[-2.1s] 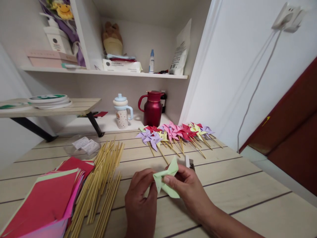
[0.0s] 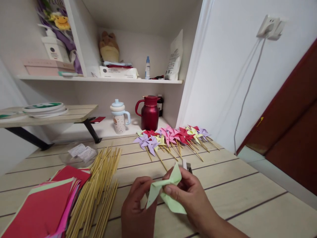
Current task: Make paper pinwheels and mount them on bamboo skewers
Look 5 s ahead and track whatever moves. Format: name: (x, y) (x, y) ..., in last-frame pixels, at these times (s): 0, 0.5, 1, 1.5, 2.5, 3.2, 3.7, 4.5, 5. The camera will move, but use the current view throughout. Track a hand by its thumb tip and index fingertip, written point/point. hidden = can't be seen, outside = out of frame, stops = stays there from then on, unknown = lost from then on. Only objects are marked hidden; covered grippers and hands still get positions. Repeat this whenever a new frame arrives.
light green paper pinwheel: (166, 188) (176, 203) (180, 209) (181, 211) (180, 207) (176, 214) (160, 182) stops
left hand: (159, 189)/(158, 187) (159, 207)/(166, 205) (161, 209)/(170, 210) (159, 206)/(171, 211) (162, 204)/(169, 206) (160, 207)/(168, 208) (159, 183)/(159, 180) (158, 184)/(157, 182) (158, 186)/(157, 185)
right hand: (164, 189)/(166, 182) (171, 199)/(175, 196) (177, 205)/(173, 206) (181, 210)/(175, 211) (183, 204)/(179, 199) (180, 202)/(175, 207) (160, 187)/(166, 178) (160, 184)/(157, 171) (162, 182)/(158, 173)

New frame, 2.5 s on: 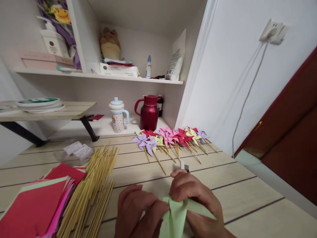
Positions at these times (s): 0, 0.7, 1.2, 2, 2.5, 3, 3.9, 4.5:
light green paper pinwheel: (176, 212) (172, 219) (156, 184) (155, 181) (156, 181) (156, 182) (157, 184) (153, 183)
left hand: (158, 208)/(165, 211) (156, 210)/(164, 213) (156, 185)/(155, 182) (154, 186)/(154, 184) (154, 188)/(153, 187) (153, 187)/(153, 187) (156, 188)/(152, 185) (154, 184)/(153, 185)
right hand: (180, 208)/(176, 203) (176, 206)/(171, 211) (156, 189)/(162, 180) (157, 186)/(154, 172) (159, 184)/(155, 175) (157, 192)/(157, 179) (159, 189)/(157, 179) (155, 187)/(153, 181)

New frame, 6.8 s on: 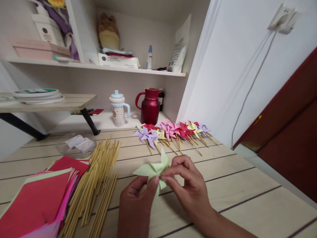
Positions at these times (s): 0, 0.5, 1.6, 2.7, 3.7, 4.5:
light green paper pinwheel: (157, 173) (156, 168) (146, 169) (137, 163) (147, 166) (146, 165)
small metal pin: (160, 177) hidden hidden (150, 193) stops
left hand: (160, 177)/(158, 181) (158, 174)/(156, 173) (147, 170)/(147, 171) (138, 163)/(138, 160) (148, 169)/(149, 175) (146, 167)/(147, 168)
right hand: (165, 174)/(163, 176) (156, 178)/(156, 160) (152, 187)/(152, 166) (164, 174)/(163, 168) (155, 176)/(154, 179) (156, 176)/(159, 168)

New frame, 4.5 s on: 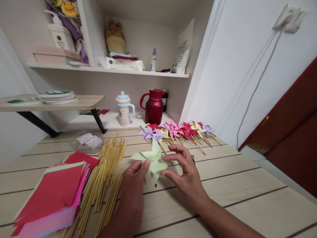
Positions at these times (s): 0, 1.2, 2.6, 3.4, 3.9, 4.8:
light green paper pinwheel: (152, 160) (156, 161) (157, 162) (159, 162) (158, 163) (165, 166)
left hand: (152, 161)/(152, 162) (155, 162)/(156, 163) (160, 165)/(157, 171) (162, 166)/(160, 172) (161, 165)/(159, 170) (164, 167)/(163, 168)
right hand: (162, 169)/(164, 163) (163, 166)/(165, 170) (162, 169)/(165, 171) (163, 168)/(166, 171) (164, 168)/(171, 140) (167, 166)/(167, 163)

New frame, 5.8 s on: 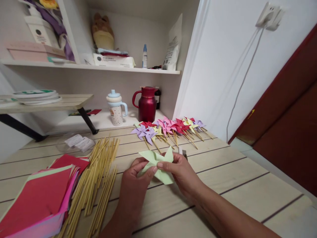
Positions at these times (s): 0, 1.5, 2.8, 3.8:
light green paper pinwheel: (158, 165) (133, 152) stops
left hand: (157, 166)/(158, 162) (132, 155)/(133, 152) (134, 156)/(134, 154) (134, 157)/(135, 155)
right hand: (157, 165)/(157, 162) (149, 186)/(148, 184) (153, 184)/(148, 186) (151, 183)/(149, 189)

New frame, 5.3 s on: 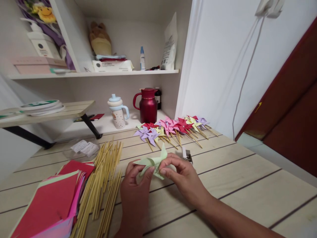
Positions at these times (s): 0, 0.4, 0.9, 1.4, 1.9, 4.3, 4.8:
light green paper pinwheel: (155, 164) (155, 164) (158, 165) (162, 166) (163, 169) (179, 192) (166, 171)
left hand: (152, 167)/(152, 170) (154, 167)/(152, 171) (154, 169)/(153, 168) (156, 172)/(158, 171) (154, 173)/(156, 171) (160, 190)/(168, 186) (159, 173)/(158, 170)
right hand: (160, 169)/(161, 174) (161, 168)/(161, 173) (161, 168)/(162, 172) (163, 171)/(165, 172) (162, 171)/(169, 145) (180, 189)/(174, 189) (163, 175)/(166, 170)

